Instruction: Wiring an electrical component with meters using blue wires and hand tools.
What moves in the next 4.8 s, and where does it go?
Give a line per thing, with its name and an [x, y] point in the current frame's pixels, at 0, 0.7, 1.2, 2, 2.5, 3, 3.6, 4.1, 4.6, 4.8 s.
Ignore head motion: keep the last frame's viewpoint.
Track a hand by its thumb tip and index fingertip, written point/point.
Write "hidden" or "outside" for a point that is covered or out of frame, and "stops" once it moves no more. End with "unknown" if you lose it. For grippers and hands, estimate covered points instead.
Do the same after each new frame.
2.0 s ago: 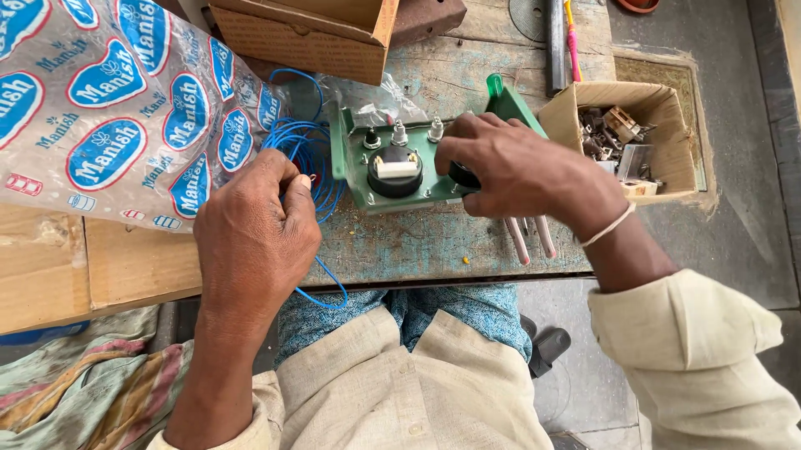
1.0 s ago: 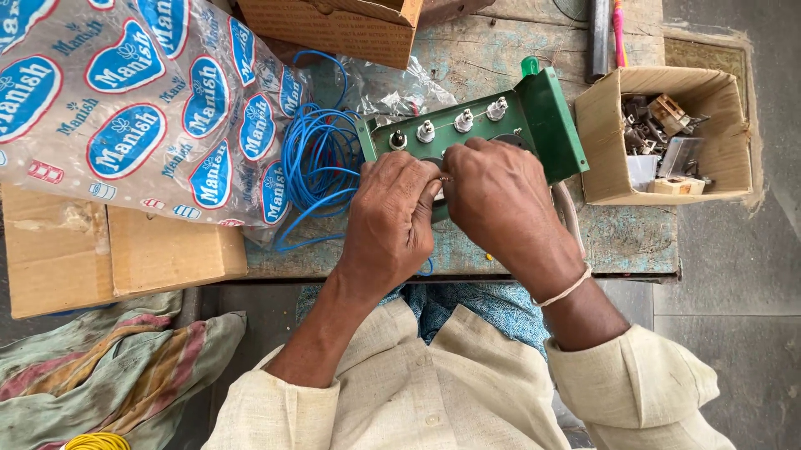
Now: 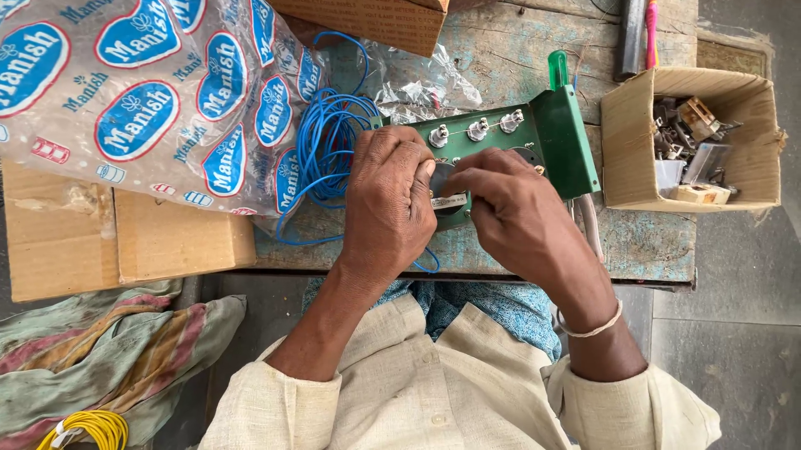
length of blue wire: [433, 259] [433, 260] [432, 261] [432, 263] [431, 264] [431, 263] [430, 268] [426, 275] [433, 275] [439, 274]
small brass nut: [460, 187] [460, 188] [460, 187] [459, 189] [459, 190] [467, 180] [478, 169] [483, 172] hidden hidden
left hand: [428, 164]/[431, 160] [431, 170]/[431, 164] [430, 170]/[431, 166] [430, 172]/[433, 165] [432, 174]/[433, 164] [432, 174]/[433, 166] [437, 184]/[440, 177] [449, 201]/[452, 177] [459, 198]/[452, 179] [458, 195]/[451, 180]
right hand: [487, 190]/[456, 183] [490, 190]/[462, 181] [490, 186]/[468, 175] [468, 201]/[456, 180] [470, 201]/[463, 186] [460, 202]/[458, 190] [481, 180]/[478, 168] [487, 188]/[486, 162] [480, 196]/[478, 181] [476, 202]/[473, 185]

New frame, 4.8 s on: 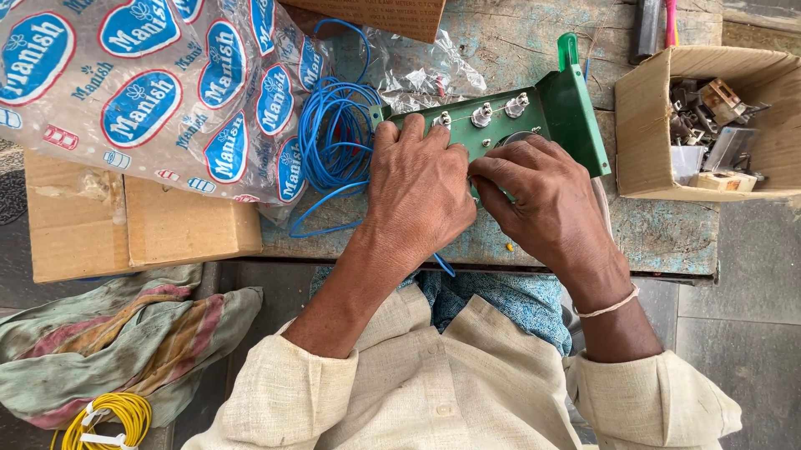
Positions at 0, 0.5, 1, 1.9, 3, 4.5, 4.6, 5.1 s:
length of blue wire: [442, 261] [434, 259] [434, 260] [437, 260] [435, 256] [436, 252] [437, 250] [431, 244]
left hand: [461, 181]/[454, 166] [465, 179]/[461, 168] [462, 174]/[456, 162] [459, 178]/[452, 163] [453, 181]/[454, 165] [456, 175]/[452, 150] [456, 173]/[449, 149] [449, 160]/[460, 118]
right hand: [477, 187]/[474, 170] [475, 186]/[473, 168] [474, 184]/[475, 166] [477, 182]/[475, 167] [477, 167]/[474, 159] [475, 168]/[473, 164] [475, 166]/[473, 164] [466, 165]/[465, 153]

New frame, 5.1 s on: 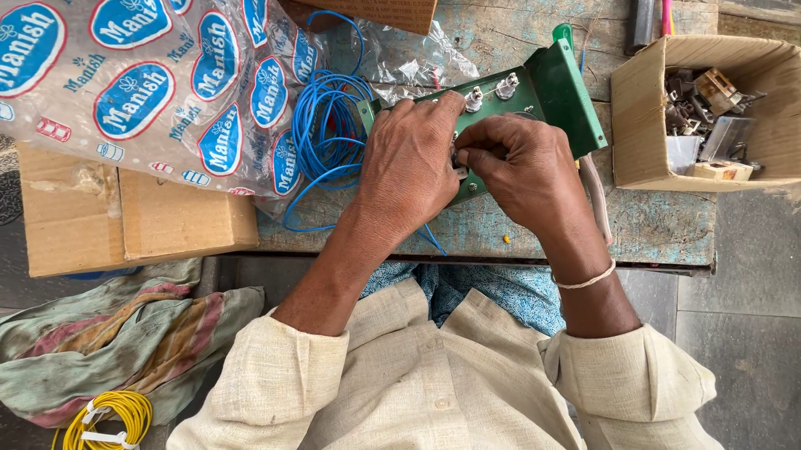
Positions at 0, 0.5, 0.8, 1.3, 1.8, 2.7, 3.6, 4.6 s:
length of blue wire: [431, 236] [432, 235] [434, 233] [430, 231] [424, 233] [426, 230] [456, 147] [455, 147]
small brass nut: hidden hidden hidden hidden [503, 147] [461, 162] hidden [463, 160]
left hand: [447, 153]/[456, 111] [455, 157]/[463, 117] [457, 164]/[452, 131] [463, 155]/[465, 121] [447, 150]/[462, 123] [459, 154]/[459, 121] [461, 152]/[459, 117] [450, 143]/[455, 111]
right hand: [462, 157]/[462, 145] [470, 162]/[465, 151] [470, 161]/[466, 149] [469, 163]/[469, 158] [501, 141]/[499, 135] [471, 172]/[467, 158] [464, 170]/[479, 161] [496, 165]/[478, 159]

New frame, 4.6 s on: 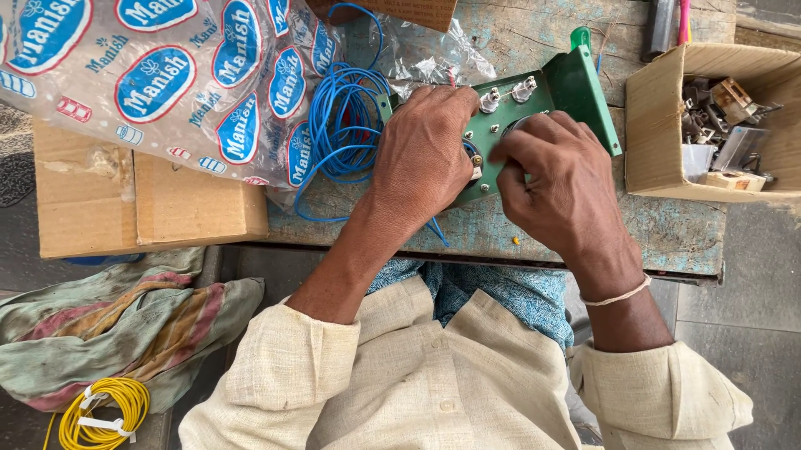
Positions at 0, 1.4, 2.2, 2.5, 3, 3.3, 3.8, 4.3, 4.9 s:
green metal meter panel: [501, 131] [499, 136] [495, 134] [492, 135] [493, 134] [494, 134] [493, 132] [487, 134] [483, 138]
length of blue wire: [469, 145] [436, 228] [464, 138] [454, 141] [458, 141] [455, 138] [432, 172] [435, 147] [437, 147]
left hand: [464, 140]/[471, 108] [459, 141]/[468, 119] [431, 151]/[447, 127] [426, 154]/[441, 132] [430, 158]/[439, 140] [431, 159]/[441, 141] [421, 144]/[444, 105] [439, 170]/[445, 116] [421, 154]/[446, 116]
right hand: [510, 165]/[492, 158] [487, 164]/[497, 166] [465, 157]/[493, 155] [459, 153]/[494, 170] [461, 157]/[502, 175] [466, 151]/[502, 169] [437, 167]/[463, 159] [461, 157]/[469, 161] [474, 165]/[442, 162]

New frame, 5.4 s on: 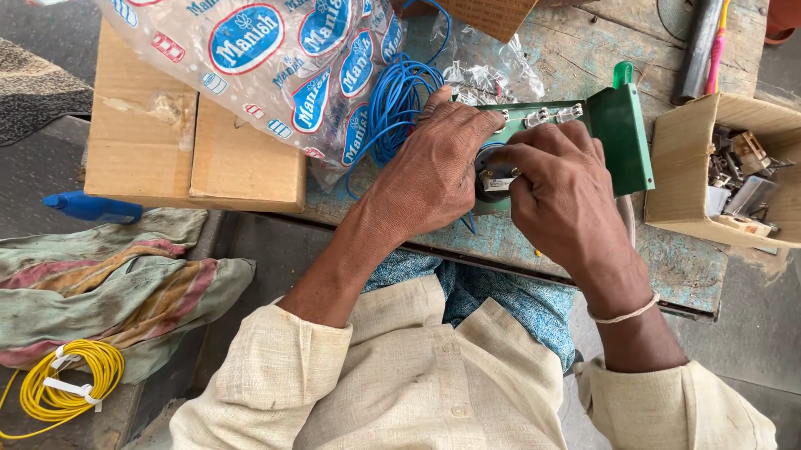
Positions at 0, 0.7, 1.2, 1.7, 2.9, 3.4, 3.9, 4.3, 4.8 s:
length of blue wire: [486, 146] [491, 148] [492, 147] [492, 147] [493, 139] [501, 142] [499, 139] [502, 142] [475, 220]
left hand: [465, 157]/[499, 117] [470, 163]/[480, 144] [472, 166]/[479, 148] [472, 167]/[480, 146] [468, 173]/[485, 164] [469, 174]/[493, 156] [471, 176]/[495, 155] [467, 177]/[493, 154] [492, 147]/[504, 141]
right hand: [518, 180]/[486, 173] [519, 183]/[488, 163] [518, 184]/[490, 161] [496, 179]/[485, 164] [521, 162]/[506, 154] [502, 176]/[501, 161] [501, 178]/[501, 161] [500, 179]/[500, 160] [522, 154]/[510, 147]

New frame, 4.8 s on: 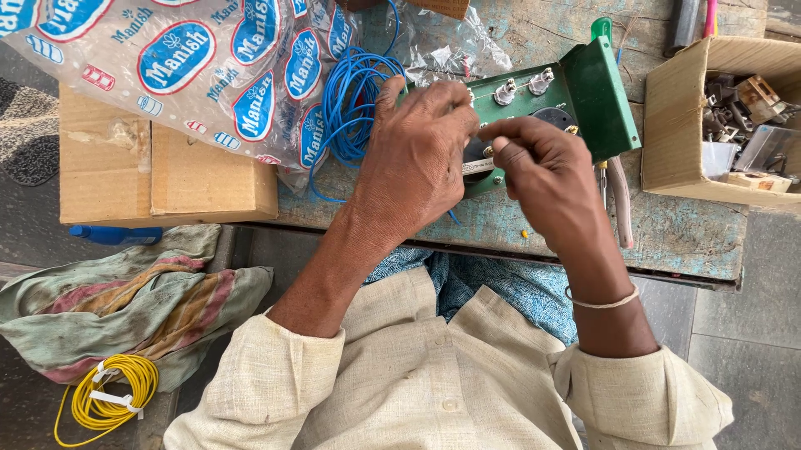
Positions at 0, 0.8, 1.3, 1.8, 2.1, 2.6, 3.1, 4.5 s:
length of blue wire: [453, 216] [436, 154] [469, 131] [469, 127] [480, 123] [475, 79] [465, 82] [473, 103]
left hand: [462, 140]/[473, 131] [549, 177]/[560, 162] [457, 158]/[434, 124] [457, 139]/[447, 130] [470, 115]/[466, 108] [467, 86]/[460, 79] [433, 108]/[445, 86] [430, 135]/[432, 110]
right hand: [495, 142]/[484, 137] [573, 148]/[540, 155] [532, 218]/[527, 210] [540, 175]/[541, 166] [484, 140]/[488, 120] [489, 124]/[491, 117] [491, 131]/[492, 107] [610, 212]/[626, 219]

